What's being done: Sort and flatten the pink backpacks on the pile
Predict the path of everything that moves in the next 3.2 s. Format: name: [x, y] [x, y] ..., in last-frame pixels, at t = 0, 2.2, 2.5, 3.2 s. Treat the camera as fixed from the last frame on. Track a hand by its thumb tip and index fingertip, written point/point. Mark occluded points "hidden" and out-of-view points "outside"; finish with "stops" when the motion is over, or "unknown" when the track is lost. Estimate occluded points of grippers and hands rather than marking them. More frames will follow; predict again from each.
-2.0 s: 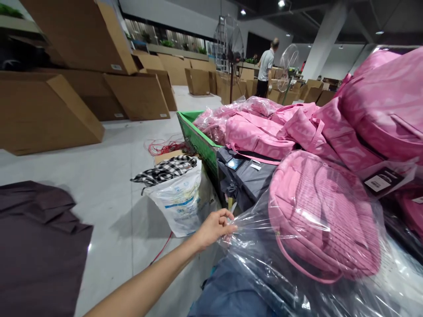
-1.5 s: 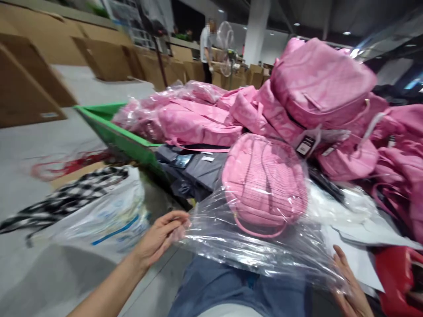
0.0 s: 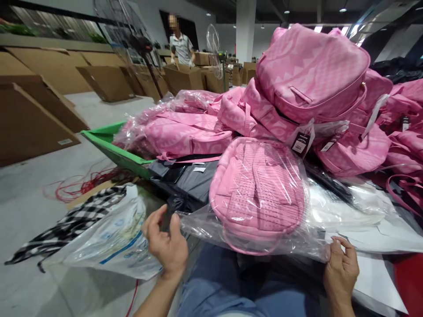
left hand: [176, 219]/[169, 208] [247, 225]/[240, 228] [249, 225]/[240, 229] [247, 222]/[241, 226]
right hand: [335, 238]/[332, 238] outside unknown

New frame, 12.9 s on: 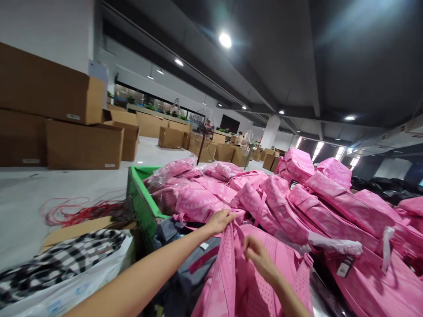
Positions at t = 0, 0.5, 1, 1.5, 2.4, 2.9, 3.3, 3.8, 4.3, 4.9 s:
pink patterned backpack: [254, 277] [259, 300] [263, 296] [261, 281] [255, 284] [251, 285] [251, 279] outside outside [253, 293]
left hand: [237, 213]/[230, 220] [249, 214]/[243, 222] [262, 230]/[258, 229] [291, 273]/[292, 271] [264, 297]/[261, 282] [242, 312]/[240, 314] [258, 242]/[255, 226] [246, 270]/[250, 262] [271, 274]/[268, 249] [267, 275]/[269, 259]
right hand: [247, 255]/[243, 252] [244, 276]/[244, 263] [279, 307]/[283, 316] [299, 247]/[302, 251] unknown

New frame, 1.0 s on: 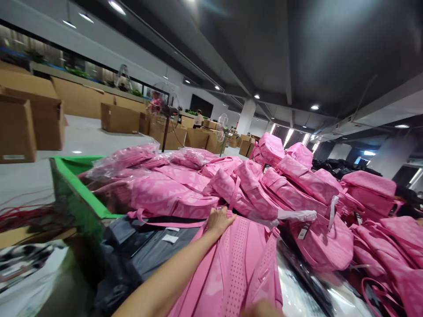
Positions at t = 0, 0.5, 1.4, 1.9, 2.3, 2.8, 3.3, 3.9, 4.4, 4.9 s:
pink patterned backpack: [235, 273] [234, 259] [228, 263] [225, 265] [224, 259] [219, 301] [219, 299] [228, 270] [223, 284] [224, 292]
left hand: [235, 214]/[231, 213] [261, 246]/[262, 244] [236, 273]/[233, 261] [214, 292]/[213, 294] [231, 225]/[228, 210] [219, 252]/[223, 245] [243, 251]/[241, 229] [240, 252]/[242, 237] [240, 243]/[244, 231] [237, 304]/[229, 301]
right hand: [249, 279]/[252, 284] [268, 223]/[271, 226] unknown

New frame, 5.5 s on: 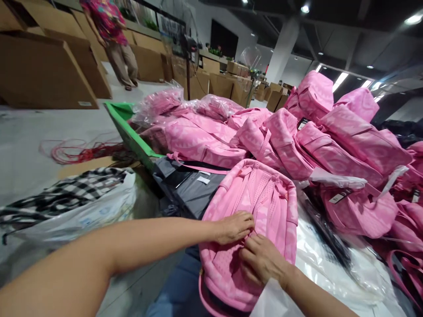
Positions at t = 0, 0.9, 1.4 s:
left hand: [251, 234]/[252, 233] [260, 251]/[259, 218] [258, 257]/[260, 222]

